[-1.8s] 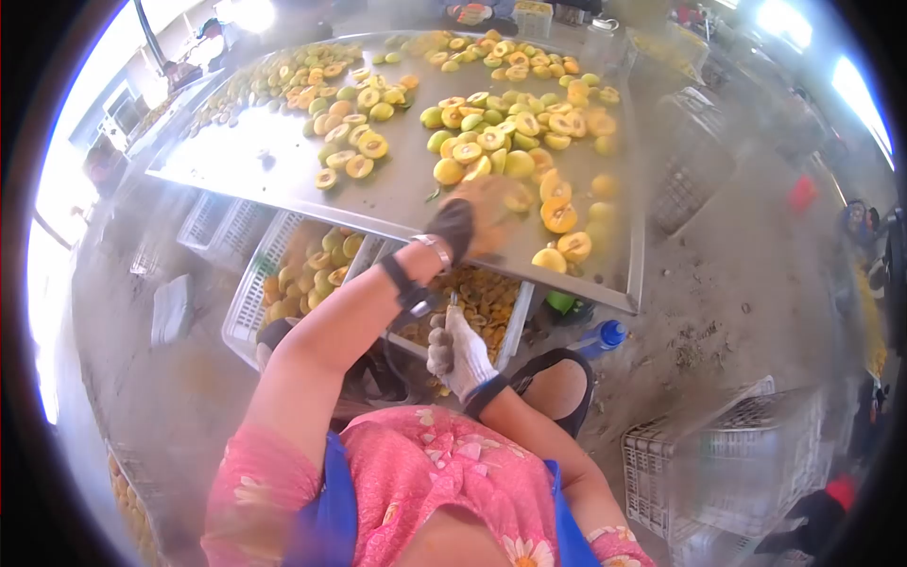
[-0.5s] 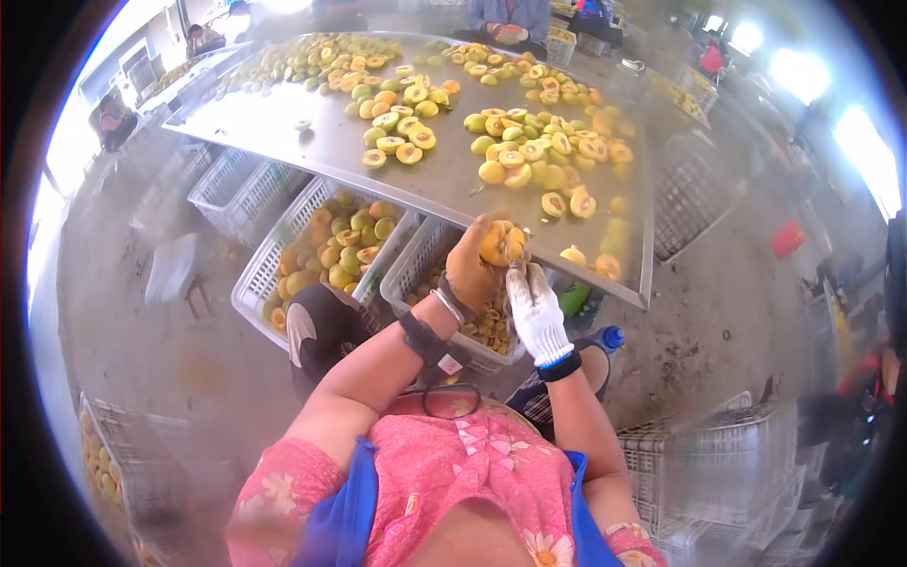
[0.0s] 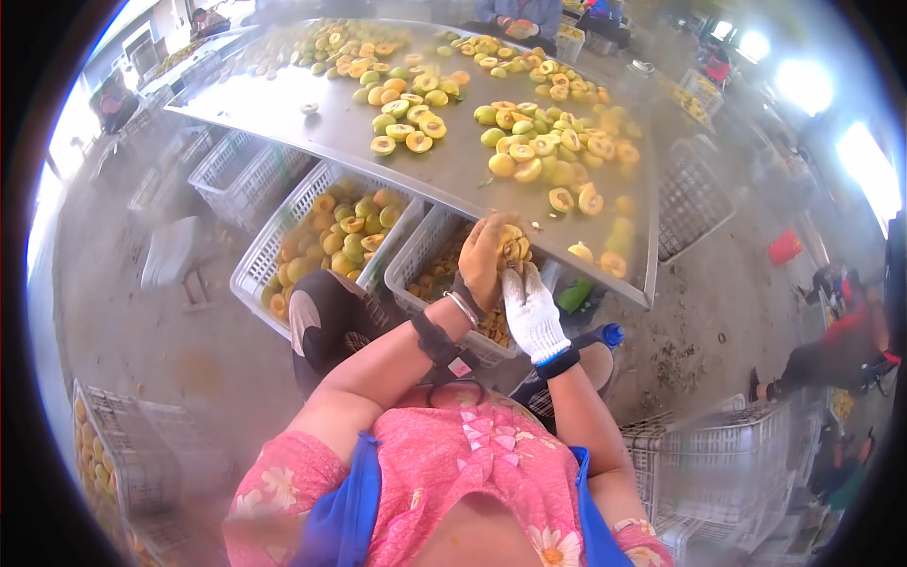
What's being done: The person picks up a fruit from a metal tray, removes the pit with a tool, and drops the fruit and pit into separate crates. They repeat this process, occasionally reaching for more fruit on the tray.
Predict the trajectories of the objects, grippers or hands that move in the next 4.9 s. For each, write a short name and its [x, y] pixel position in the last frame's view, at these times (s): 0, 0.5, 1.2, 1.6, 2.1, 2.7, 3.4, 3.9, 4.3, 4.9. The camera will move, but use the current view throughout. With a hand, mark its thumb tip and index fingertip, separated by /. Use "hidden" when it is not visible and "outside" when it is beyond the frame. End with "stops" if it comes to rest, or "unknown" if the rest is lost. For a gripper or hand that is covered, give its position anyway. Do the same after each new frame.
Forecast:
small metal pitting tool: [519, 266] [514, 271] [503, 280] [492, 283] [485, 290] [506, 285] [506, 291] [524, 289] [512, 259] [510, 268]
yellow peach half: [512, 245] [511, 247] [510, 260] [504, 273] [495, 279] hidden hidden hidden hidden hidden
yellow peach half: [580, 252] [580, 252] [580, 252] [580, 252] [580, 252] [580, 252] [572, 242] [537, 198] [493, 236] [497, 252]
left hand: [493, 218]/[515, 219] [496, 219]/[517, 227] [507, 221]/[525, 250] [519, 242]/[520, 276] [508, 244]/[512, 277] [384, 181]/[386, 172] [580, 258]/[572, 242] [527, 184]/[535, 177] [501, 242]/[494, 212] [508, 253]/[514, 231]
right hand: [504, 279]/[517, 263] [503, 281]/[504, 272] [503, 292]/[492, 301] [502, 289]/[486, 311] [498, 295]/[480, 316] [510, 287]/[496, 302] [506, 293]/[493, 308] [528, 292]/[511, 306] [510, 273]/[505, 281] [501, 281]/[507, 267]

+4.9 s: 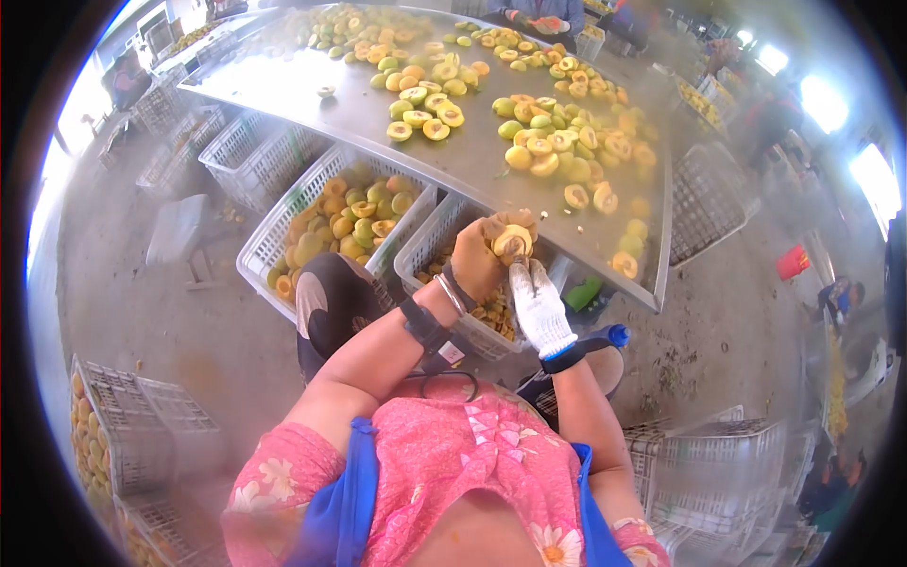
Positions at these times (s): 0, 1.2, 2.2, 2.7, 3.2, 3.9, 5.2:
small metal pitting tool: [523, 261] [495, 269] [520, 257] [508, 252] [507, 263] [513, 255] [500, 267]
yellow peach half: [512, 244] [460, 224] hidden hidden hidden hidden hidden
yellow peach half: [519, 157] [519, 157] [533, 140] [489, 212] [494, 239] [501, 234] [508, 249]
left hand: [523, 246]/[530, 224] [443, 183]/[461, 201] [536, 160]/[532, 149] [470, 195]/[495, 197] [474, 206]/[506, 222] [486, 209]/[507, 227] [509, 200]/[523, 243]
right hand: [514, 274]/[520, 260] [516, 275]/[494, 291] [524, 262]/[506, 276] [504, 269]/[503, 272] [498, 277]/[511, 272] [512, 267]/[514, 264] [501, 275]/[489, 259]

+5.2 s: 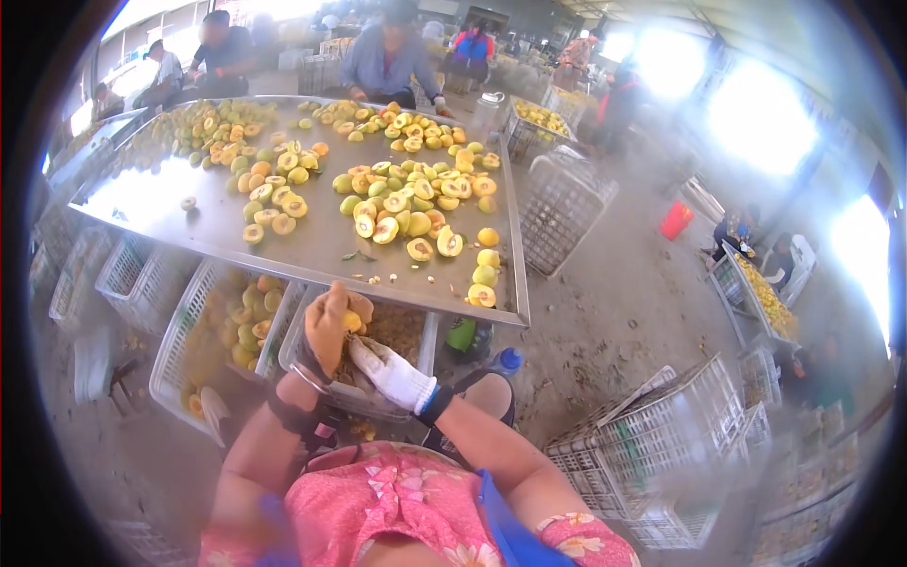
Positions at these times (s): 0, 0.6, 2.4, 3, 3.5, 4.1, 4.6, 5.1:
small metal pitting tool: [353, 339] [343, 351] [437, 269] hidden hidden [463, 273] [478, 270] [368, 323]
bunch of peach halves: [269, 198] [269, 198] [269, 198] [316, 220] [365, 241] [365, 242] [377, 239] [377, 239]
yellow-green peach half: hidden hidden hidden hidden hidden [310, 248] [307, 239] [344, 303]
left hand: [334, 281]/[361, 313] [327, 294]/[347, 321] [253, 145]/[238, 134] unknown
right hand: [354, 346]/[343, 335] [356, 350]/[347, 371] [439, 276]/[442, 265] unknown

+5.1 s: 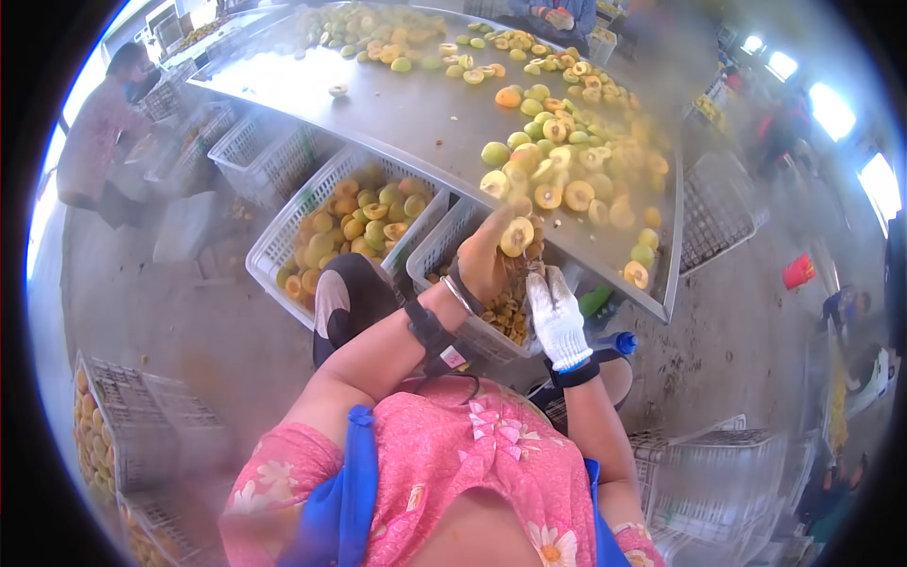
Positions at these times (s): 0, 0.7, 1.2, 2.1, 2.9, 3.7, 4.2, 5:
small metal pitting tool: [536, 265] [513, 280] [507, 291] [486, 279] [523, 262] [535, 264] [528, 269] [521, 285]
yellow-green peach half: [517, 237] [508, 259] [499, 271] [493, 261] hidden hidden hidden hidden
yellow peach half: [495, 184] [495, 184] [495, 184] [495, 184] [502, 191] [518, 245] [527, 250] [531, 271]
left hand: [502, 210]/[529, 210] [500, 222]/[525, 246] [487, 218]/[513, 258] [485, 211]/[502, 249] [511, 202]/[497, 178] [505, 222]/[529, 221] [513, 226]/[529, 228] [543, 235]/[545, 266]
right hand: [534, 279]/[535, 275] [504, 291]/[513, 280] [500, 311]/[502, 292] [497, 283]/[477, 303] [531, 267]/[511, 281] [531, 275]/[528, 271] [524, 278]/[521, 275] [526, 289]/[513, 304]

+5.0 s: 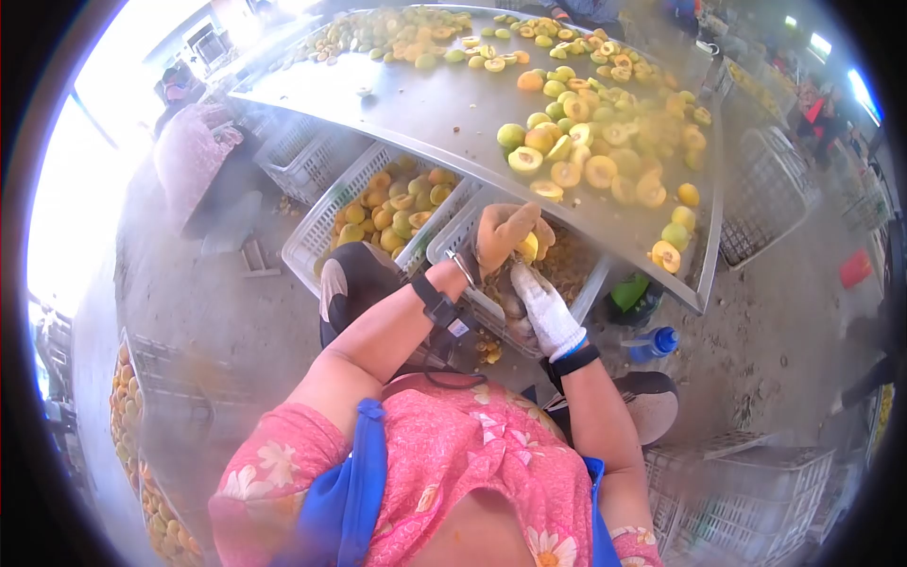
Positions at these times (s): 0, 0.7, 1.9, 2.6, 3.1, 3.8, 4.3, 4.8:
small metal pitting tool: [516, 262] [551, 246] [539, 236] [535, 246] [527, 253] [515, 258] [507, 263] [565, 251]
yellow-green peach half: [526, 160] [526, 160] [525, 217] [531, 228] [535, 237] [526, 246] [518, 253] hidden
left hand: [534, 205]/[544, 241] [426, 144]/[426, 134] [542, 227]/[529, 193] [513, 198]/[538, 207] [528, 195]/[548, 220] [528, 203]/[541, 240] [528, 214]/[536, 249] [431, 151]/[433, 141]
right hand: [520, 265]/[509, 283] [564, 250]/[540, 254] [540, 257]/[532, 242] [529, 261]/[527, 255] [523, 267]/[511, 269] [525, 262]/[508, 285] [517, 268]/[500, 289] [569, 255]/[544, 261]

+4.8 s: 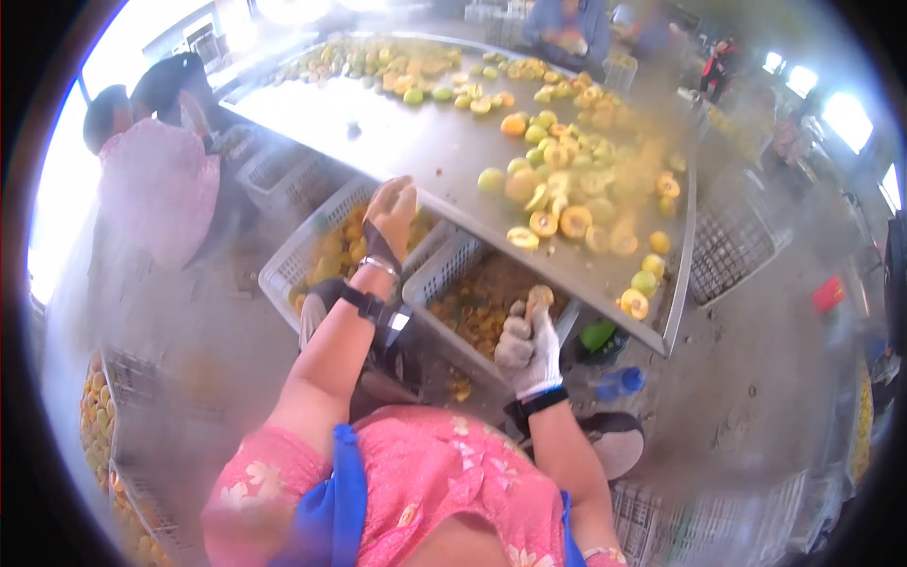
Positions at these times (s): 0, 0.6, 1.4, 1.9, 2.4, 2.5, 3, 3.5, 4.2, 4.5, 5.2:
small metal pitting tool: [539, 301] [517, 300] [504, 287] [499, 305] [501, 314] [500, 318] [503, 310] [512, 289] [521, 276] [536, 277] [528, 288]
yellow peach half: [523, 238] [534, 238] [486, 271] [483, 288] [490, 279] [492, 277] [498, 270] hidden hidden hidden hidden
green-skinned peach half: [492, 181] [492, 181] [492, 181] [492, 181] [492, 181] [492, 181] [492, 181] [492, 181] [513, 198] [519, 234] [527, 275]
left hand: [417, 197]/[419, 187] [534, 242]/[526, 234] [474, 243]/[502, 244] [478, 248]/[504, 270] [518, 265]/[514, 309] [521, 271]/[514, 307] [484, 225]/[509, 247] [479, 182]/[479, 159] [510, 197]/[508, 181] [503, 214]/[527, 220] [509, 245]/[537, 258]
right hand: [543, 305]/[519, 310] [519, 305]/[502, 318] [489, 301]/[497, 294] [489, 313]/[490, 306] [490, 330]/[492, 313] [488, 320]/[482, 312] [522, 310]/[501, 330] [516, 295]/[500, 312] [525, 286]/[509, 303] [535, 292]/[529, 299] [526, 316]/[526, 305]

